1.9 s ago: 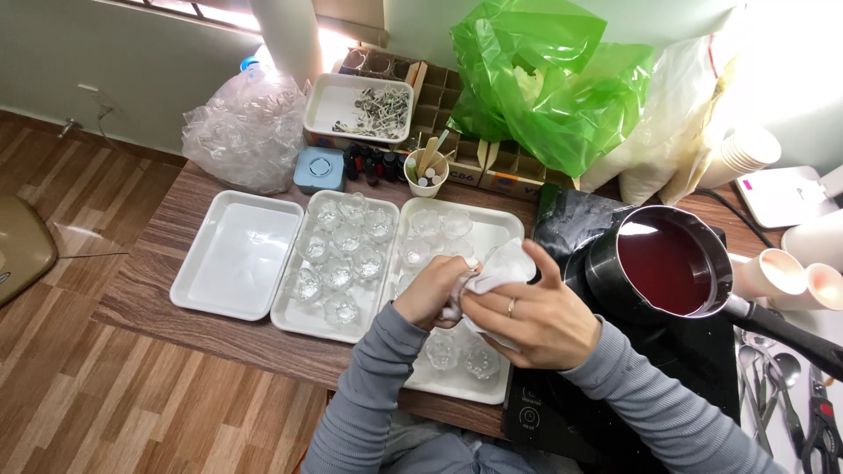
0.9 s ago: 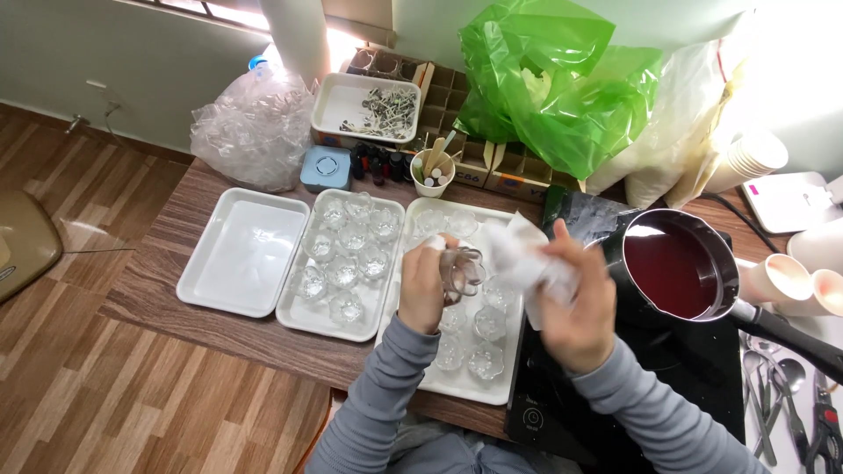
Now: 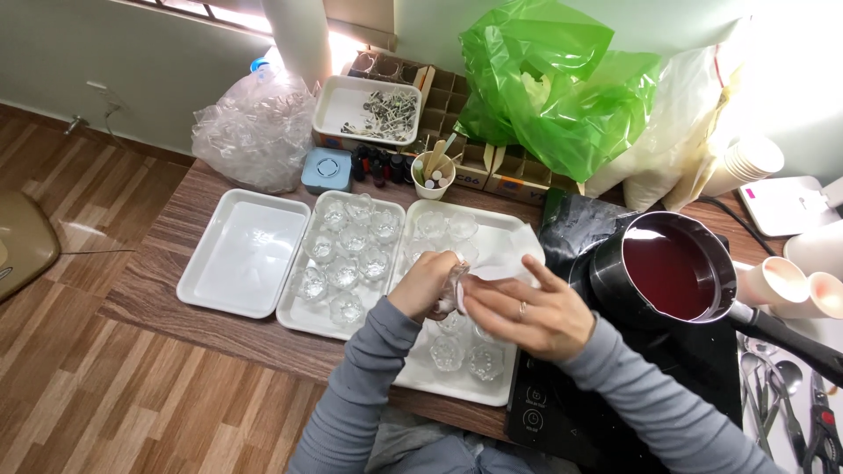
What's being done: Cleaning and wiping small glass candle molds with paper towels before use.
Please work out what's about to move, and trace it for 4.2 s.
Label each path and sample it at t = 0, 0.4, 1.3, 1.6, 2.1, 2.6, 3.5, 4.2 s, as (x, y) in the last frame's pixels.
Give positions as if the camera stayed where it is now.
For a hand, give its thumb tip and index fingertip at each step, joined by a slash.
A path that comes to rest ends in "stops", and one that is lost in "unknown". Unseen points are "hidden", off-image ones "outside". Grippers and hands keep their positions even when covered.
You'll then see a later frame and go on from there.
white paper towel: (511, 257) (504, 251) (510, 265) (493, 303) (475, 287) (519, 286) (482, 300) (510, 284)
small glass candle mold: (454, 286) (459, 279) (456, 278) (463, 285) (465, 262) (465, 268) (474, 268) (477, 255)
left hand: (454, 253)/(463, 280) (450, 251)/(458, 277) (456, 248)/(463, 278) (464, 256)/(471, 285) (451, 240)/(467, 266) (446, 246)/(467, 265) (456, 243)/(466, 255) (482, 256)/(477, 234)
right hand: (495, 304)/(466, 294) (491, 299)/(458, 283) (516, 302)/(474, 289) (521, 314)/(474, 301) (484, 310)/(468, 274) (483, 303)/(492, 286) (474, 323)/(480, 295) (507, 293)/(493, 275)

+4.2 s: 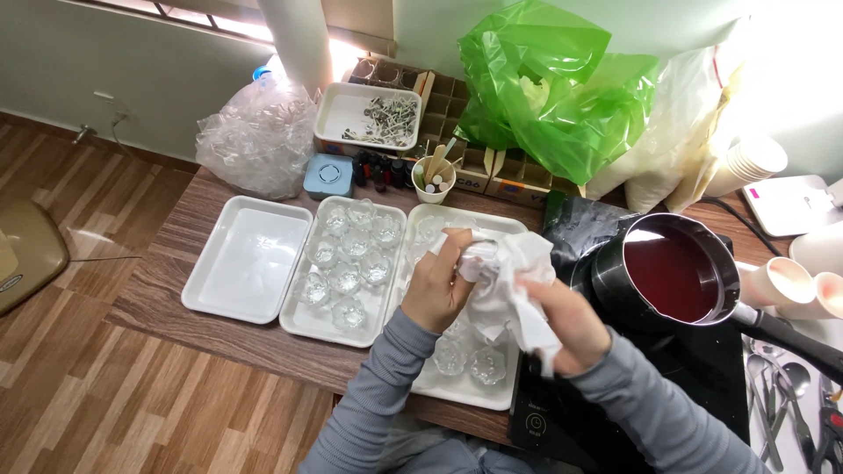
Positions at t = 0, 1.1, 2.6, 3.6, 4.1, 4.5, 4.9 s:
white paper towel: (511, 287) (495, 286) (491, 268) (520, 223) (561, 242) (492, 234) (512, 226)
small glass candle mold: (477, 258) (480, 257) (467, 261) (524, 206) hidden hidden hidden
left hand: (481, 259)/(476, 237) (475, 262)/(487, 240) (445, 232)/(469, 246) (466, 220)/(458, 211) (474, 244)/(456, 216) (480, 244)/(457, 224) (482, 233)/(463, 209)
right hand: (507, 296)/(494, 278) (490, 295)/(486, 279) (499, 284)/(482, 273) (523, 236)/(524, 223) (508, 236)/(506, 237) (504, 246)/(509, 242) (521, 218)/(528, 196)

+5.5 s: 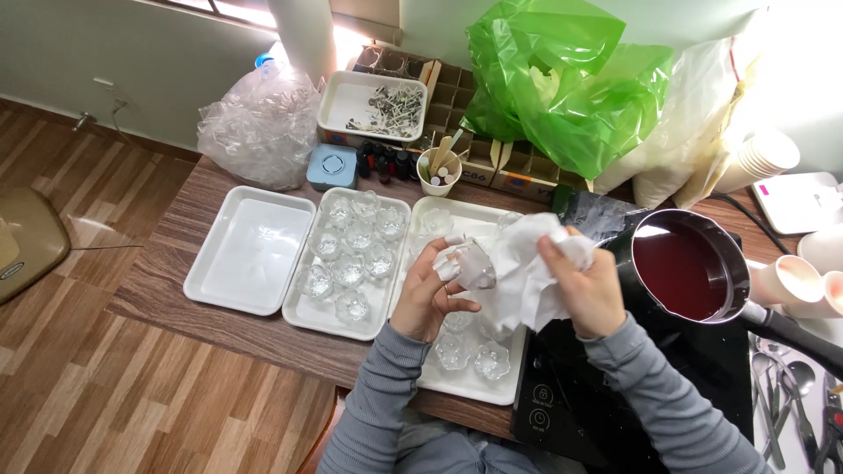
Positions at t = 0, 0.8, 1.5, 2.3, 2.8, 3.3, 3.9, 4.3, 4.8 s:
white paper towel: (529, 270) (511, 273) (509, 285) (499, 278) (488, 281) (505, 286) (504, 299) (503, 320) (519, 284)
small glass candle mold: (472, 265) (470, 275) (475, 290) (467, 284) (468, 265) (465, 283) (470, 271) (476, 277) (470, 281)
left hand: (450, 262)/(459, 237) (480, 296)/(483, 259) (490, 315)/(488, 268) (470, 263)/(475, 292) (472, 259)/(486, 272) (462, 251)/(482, 265) (465, 253)/(487, 259) (464, 262)/(480, 271) (454, 248)/(469, 261)
right hand: (542, 246)/(535, 250) (507, 327)/(493, 285) (494, 319)/(493, 308) (504, 315)/(478, 304) (493, 311)/(480, 291) (502, 300)/(492, 287) (497, 283)/(487, 272) (490, 286)/(483, 258) (515, 268)/(503, 249)

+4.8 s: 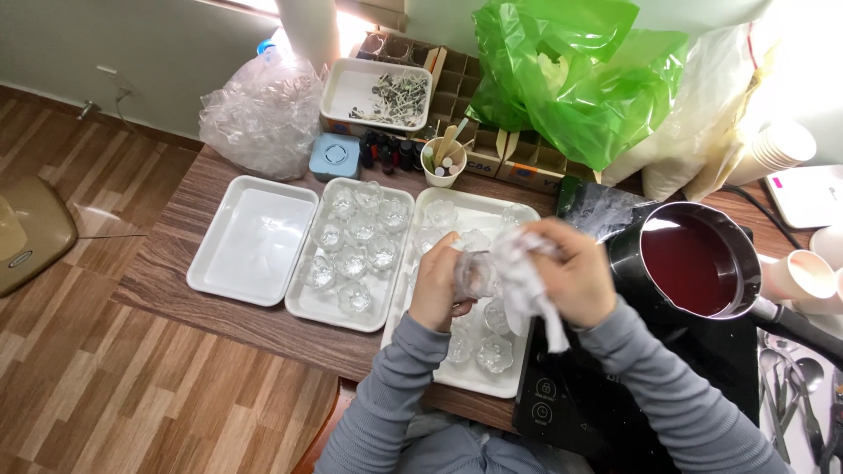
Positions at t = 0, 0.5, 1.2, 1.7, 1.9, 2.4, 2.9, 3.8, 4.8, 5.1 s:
white paper towel: (524, 276) (495, 272) (511, 303) (511, 295) (519, 303) (495, 268) (505, 270) (505, 271) (534, 260) (573, 249)
small glass candle mold: (474, 274) (473, 271) (483, 264) (482, 266) (483, 266) (475, 250) (480, 254) (478, 267) (486, 261) (483, 269)
left hand: (457, 240)/(473, 253) (456, 239)/(477, 247) (471, 242)/(476, 260) (477, 250)/(484, 249) (471, 242)/(475, 257) (457, 230)/(478, 240) (464, 232)/(488, 249) (474, 236)/(482, 264) (475, 227)/(493, 256) (474, 226)/(496, 262)
right hand: (520, 261)/(508, 241) (505, 282)/(491, 245) (493, 281)/(476, 272) (496, 272)/(481, 269) (500, 272)/(491, 277) (496, 279)/(489, 247) (492, 279)/(493, 253) (500, 297)/(496, 270) (522, 282)/(519, 242) (561, 242)/(545, 225)

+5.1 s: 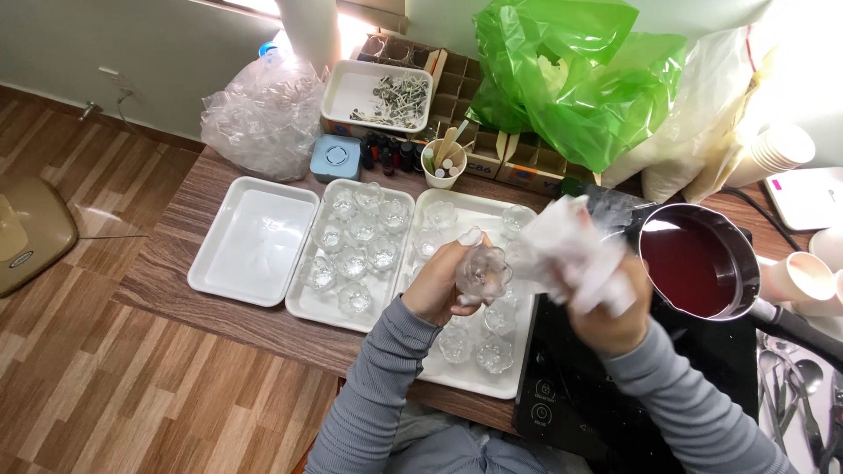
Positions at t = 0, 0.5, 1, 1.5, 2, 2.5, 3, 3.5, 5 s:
white paper towel: (573, 253) (501, 284) (540, 230) (530, 243) (544, 241) (541, 235) (551, 222) (535, 250) (524, 283)
small glass candle mold: (483, 273) (472, 268) (473, 255) (500, 279) (511, 283) (476, 250) (478, 254) (464, 257) (470, 275)
left hand: (475, 229)/(497, 266) (469, 231)/(483, 265) (448, 224)/(471, 238) (478, 245)/(500, 264) (479, 245)/(505, 265) (489, 263)/(482, 222) (503, 279)/(475, 222) (480, 266)/(463, 228) (474, 295)/(477, 249)
right hand: (561, 245)/(545, 229) (511, 306)/(495, 290) (556, 226)/(544, 206) (552, 221)/(517, 212) (579, 205)/(556, 208) (565, 212)/(533, 195) (558, 213)/(568, 199) (557, 208)/(543, 187) (524, 301)/(524, 284)

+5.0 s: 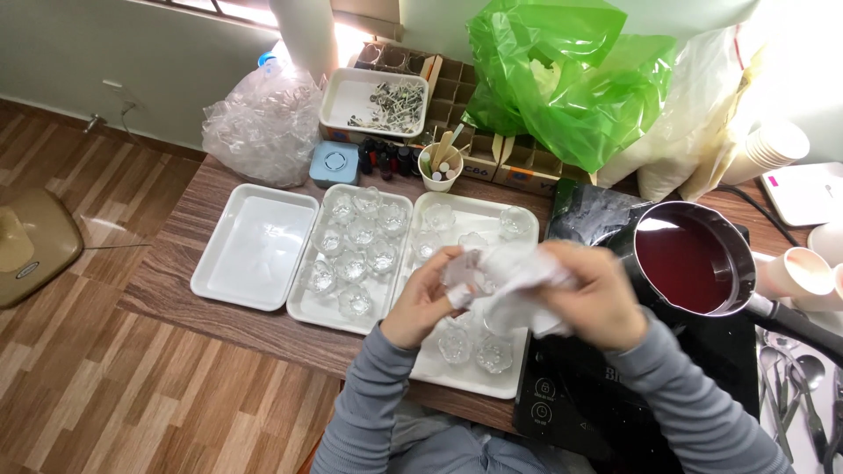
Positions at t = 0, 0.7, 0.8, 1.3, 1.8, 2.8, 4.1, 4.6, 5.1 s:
white paper towel: (520, 283) (489, 287) (489, 284) (475, 265) (482, 282) (492, 285) (496, 287) (530, 247) (525, 275)
small glass candle mold: (468, 276) (474, 288) (472, 287) (456, 269) (470, 265) (472, 265) (478, 257) (471, 274) (469, 250)
left hand: (471, 296)/(474, 251) (474, 269)/(496, 280) (468, 265)/(489, 280) (437, 240)/(476, 260) (459, 243)/(473, 259) (463, 242)/(479, 257) (458, 231)/(476, 243) (476, 239)/(479, 276) (447, 229)/(468, 234)
right hand: (521, 301)/(521, 285) (496, 288)/(486, 263) (500, 286)/(480, 258) (507, 287)/(472, 263) (507, 293)/(475, 275) (500, 296)/(485, 281) (504, 285)/(488, 277) (504, 291)/(474, 283) (538, 266)/(505, 259)

